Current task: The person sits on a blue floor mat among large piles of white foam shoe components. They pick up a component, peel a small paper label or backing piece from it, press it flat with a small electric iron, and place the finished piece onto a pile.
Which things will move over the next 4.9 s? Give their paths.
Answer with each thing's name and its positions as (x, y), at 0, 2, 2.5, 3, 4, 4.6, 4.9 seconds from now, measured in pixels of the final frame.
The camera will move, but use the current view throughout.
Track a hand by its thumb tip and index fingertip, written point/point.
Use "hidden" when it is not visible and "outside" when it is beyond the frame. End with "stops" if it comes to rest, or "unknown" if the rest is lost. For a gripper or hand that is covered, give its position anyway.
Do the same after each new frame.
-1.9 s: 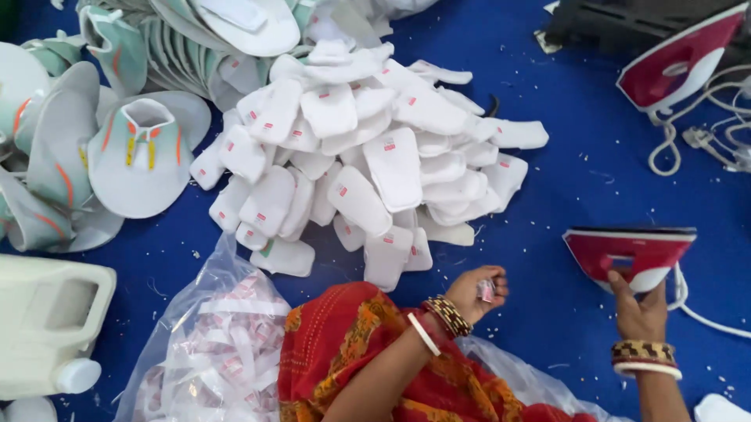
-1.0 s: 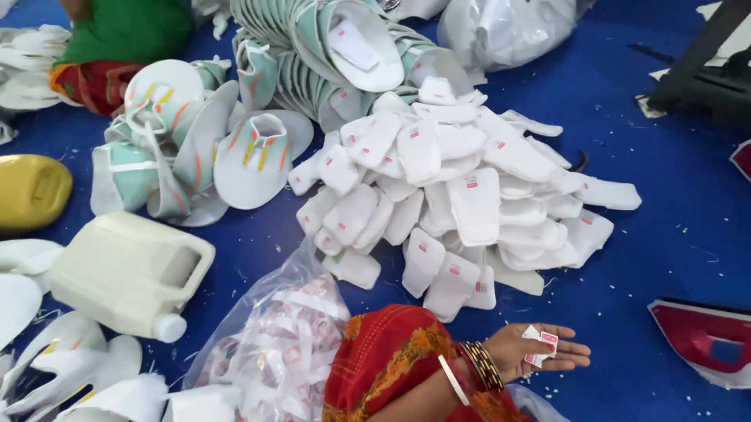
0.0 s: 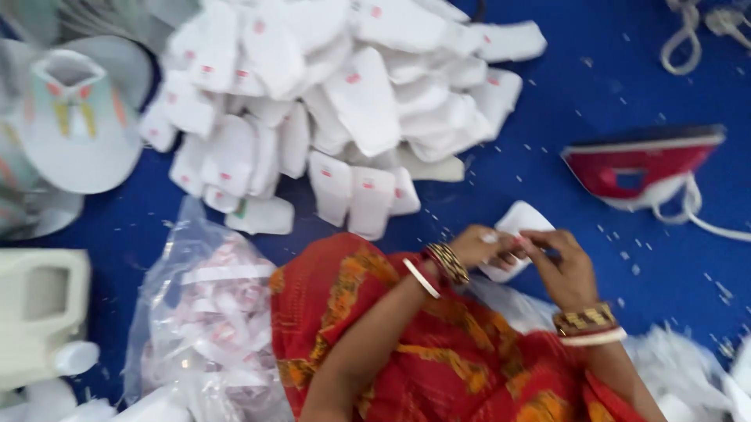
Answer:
red and white electric iron: (640, 168) (640, 168) (640, 168) (640, 168) (583, 179) (568, 183) (569, 223)
white foam shoe tongue: (516, 238) (516, 238) (532, 225) (528, 202) (527, 213) (521, 220) (515, 223)
left hand: (513, 237)/(521, 247) (507, 241)/(509, 235) (523, 249)/(530, 229) (513, 228)/(524, 202) (507, 236)/(488, 223) (511, 237)/(478, 216) (513, 238)/(480, 221)
right hand: (526, 244)/(526, 234) (521, 216)/(526, 210) (539, 226)/(546, 221) (577, 192)/(607, 191) (529, 183)/(565, 180) (508, 184)/(545, 182) (521, 218)/(560, 213)

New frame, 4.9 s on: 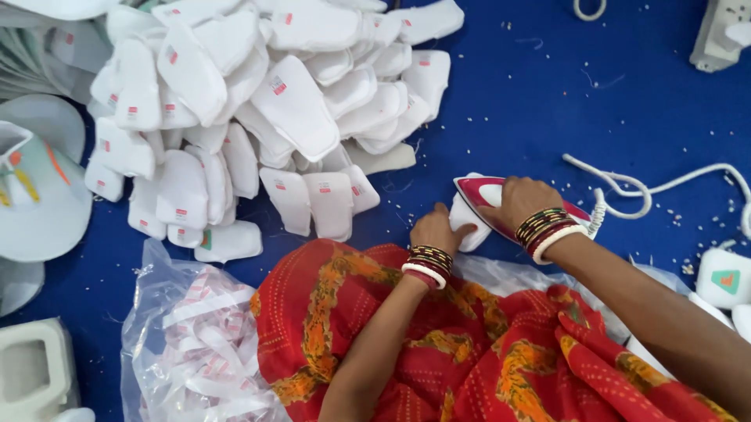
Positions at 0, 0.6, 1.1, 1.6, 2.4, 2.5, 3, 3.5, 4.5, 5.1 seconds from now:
red and white electric iron: (516, 209) (550, 114) (570, 104) (570, 104) (570, 104) (570, 104) (570, 104) (570, 104) (523, 174) (499, 178)
bunch of small paper labels: hidden hidden (414, 218) (431, 208) (435, 218) (439, 216) (452, 224) hidden hidden hidden
white foam shoe tongue: (469, 218) (287, 100) hidden hidden hidden hidden hidden hidden hidden hidden
white foam shoe tongue: hidden hidden outside (652, 263) (471, 207) (471, 207) (468, 208) (469, 205) (478, 213) (473, 220)
left hand: (476, 227)/(443, 217) (321, 173)/(319, 165) (418, 204)/(427, 193) (436, 200)/(453, 179) (451, 215)/(461, 197) (452, 214)/(463, 196) (467, 220)/(465, 218) (471, 228)/(473, 190) (473, 223)/(449, 204) (470, 231)/(442, 227)
right hand: (479, 207)/(514, 193) (547, 116)/(566, 106) (655, 201)/(677, 192) unknown

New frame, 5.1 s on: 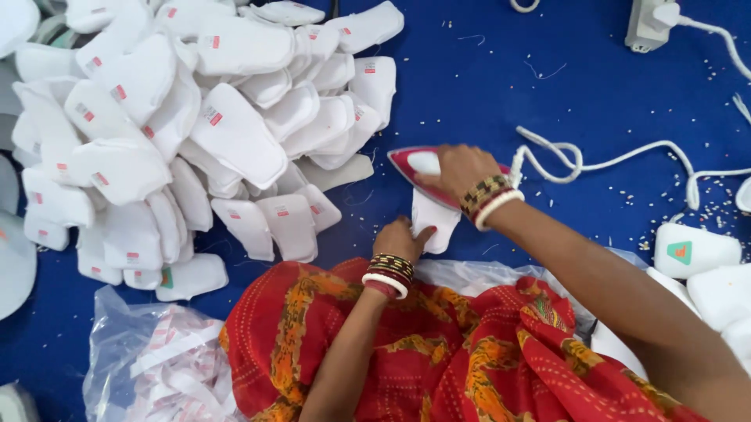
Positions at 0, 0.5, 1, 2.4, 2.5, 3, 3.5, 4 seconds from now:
red and white electric iron: (448, 176) (458, 191) (483, 91) (491, 97) stops
white foam shoe tongue: (434, 218) (434, 219) (107, 92) (127, 150) stops
left hand: (434, 229)/(407, 228) (436, 226)/(411, 222) (229, 194)/(237, 175) (399, 209)/(413, 200) (403, 212)/(415, 205) (449, 235)/(436, 231) (426, 227)/(426, 217) (432, 230)/(435, 200)
right hand: (415, 177)/(446, 165) (428, 189)/(460, 172) (477, 116)/(497, 98) (440, 212)/(437, 186) (447, 207)/(432, 187) (467, 195)/(458, 190) (442, 180)/(435, 182) (454, 186)/(448, 180)

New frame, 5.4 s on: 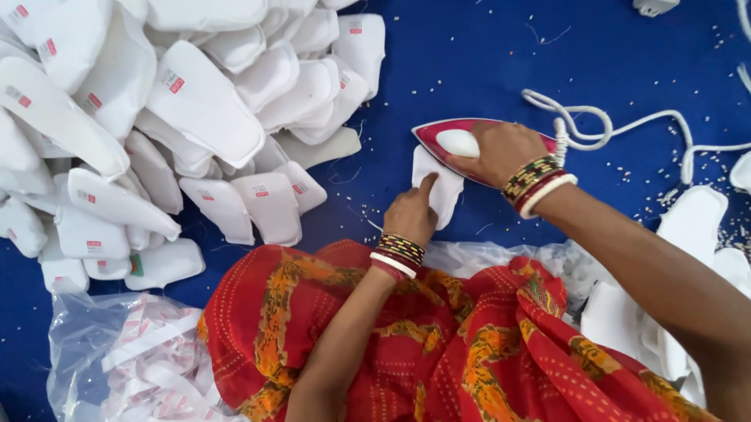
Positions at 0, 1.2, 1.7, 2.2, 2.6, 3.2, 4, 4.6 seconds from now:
red and white electric iron: (481, 149) (455, 110) (512, 59) (507, 63) (507, 63) (507, 63) (507, 63) (506, 55)
bunch of small paper labels: hidden hidden (284, 198) (404, 207) (396, 202) (410, 204) hidden hidden
white foam shoe tongue: (437, 185) (443, 193) (105, 30) stops
white foam shoe tongue: (692, 225) (692, 225) (692, 225) (696, 223) (546, 158) (455, 172) (449, 183) (451, 178)
left hand: (427, 211)/(433, 170) (424, 206)/(410, 203) (276, 175)/(285, 164) (405, 192)/(424, 180) (394, 193)/(416, 168) (419, 195)/(432, 178) (447, 197)/(450, 166) (444, 195)/(448, 161)
right hand: (447, 157)/(476, 139) (440, 117)/(472, 97) (492, 90)/(512, 68) (651, 231)/(709, 224) (579, 185)/(578, 179) (441, 205)/(431, 190) (462, 162)/(463, 153) (505, 74)/(519, 54)

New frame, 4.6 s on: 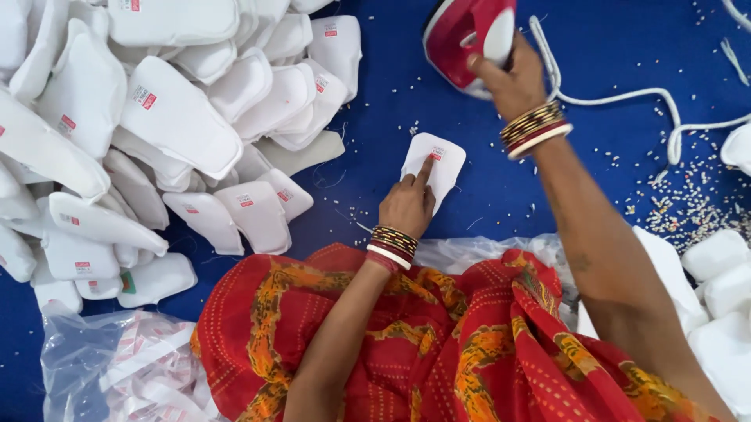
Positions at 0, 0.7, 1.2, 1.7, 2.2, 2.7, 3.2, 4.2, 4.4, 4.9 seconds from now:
red and white electric iron: (469, 42) (471, 129) (458, 141) (449, 126) (481, 44) (480, 58) stops
bunch of small paper labels: hidden hidden hidden hidden (271, 201) (400, 206) (392, 197) (410, 196) (412, 197) hidden
white foam shoe tongue: (431, 171) (435, 174) (431, 182) (431, 181) (53, 61) (52, 41) (52, 41) hidden hidden hidden
white foam shoe tongue: hidden hidden hidden hidden hidden (659, 253) (449, 164) (434, 165) (434, 165) (433, 178)
left hand: (428, 189)/(429, 154) (431, 186)/(425, 163) (433, 190)/(398, 183) (427, 192)/(399, 194) (261, 175)/(266, 173) (394, 192)/(401, 181) (389, 183)/(400, 173) (403, 186)/(408, 178) (405, 187)/(409, 179) (441, 201)/(440, 188)
right hand: (475, 61)/(488, 40) (435, 134)/(469, 119) (429, 147)/(460, 130) (428, 125)/(458, 107) (471, 79)/(491, 54) (626, 251)/(677, 241) (425, 176)/(478, 130) (426, 205)/(430, 195) (426, 207)/(430, 198) (445, 164)/(443, 159)

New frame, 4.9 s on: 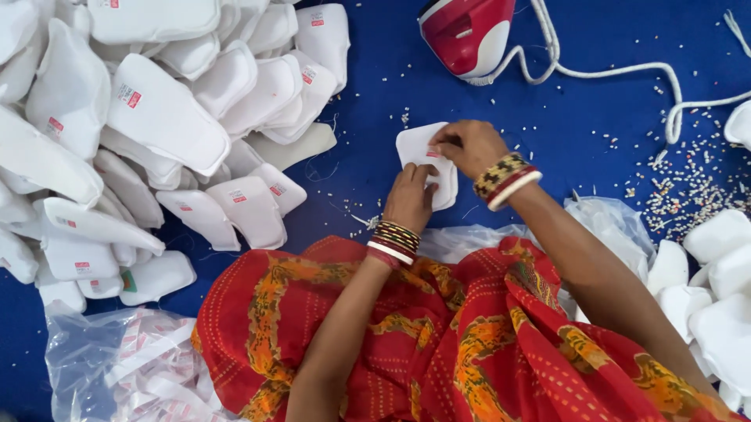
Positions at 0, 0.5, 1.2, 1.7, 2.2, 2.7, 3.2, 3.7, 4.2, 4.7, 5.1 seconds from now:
red and white electric iron: (467, 36) (467, 36) (469, 27) (474, 123) (463, 139) (469, 150) (461, 13) (473, 43) stops
bunch of small paper labels: hidden hidden hidden hidden hidden hidden hidden (337, 190) (351, 204) (356, 193) (371, 194)
white foam shoe tongue: (427, 163) (428, 165) (430, 166) (434, 161) (433, 166) (435, 174) (360, 128) hidden hidden hidden hidden
white foam shoe tongue: hidden hidden hidden hidden hidden hidden hidden outside outside (671, 141) (419, 175)
left hand: (436, 186)/(434, 173) (430, 188)/(424, 145) (431, 187)/(424, 145) (435, 182)/(421, 144) (434, 184)/(405, 168) (433, 181)/(409, 177) (355, 162)/(344, 163) (330, 177)/(341, 165) (351, 193)/(370, 175) (366, 187)/(374, 167) (368, 171)/(387, 159)
right hand: (439, 148)/(437, 143) (432, 135)/(434, 131) (483, 47)/(489, 20) (441, 128)/(480, 108) (430, 147)/(457, 120) (435, 161)/(463, 137) (462, 41)/(486, 23) (532, 101)/(538, 82) outside (685, 169)/(703, 154) (428, 172)/(445, 143)

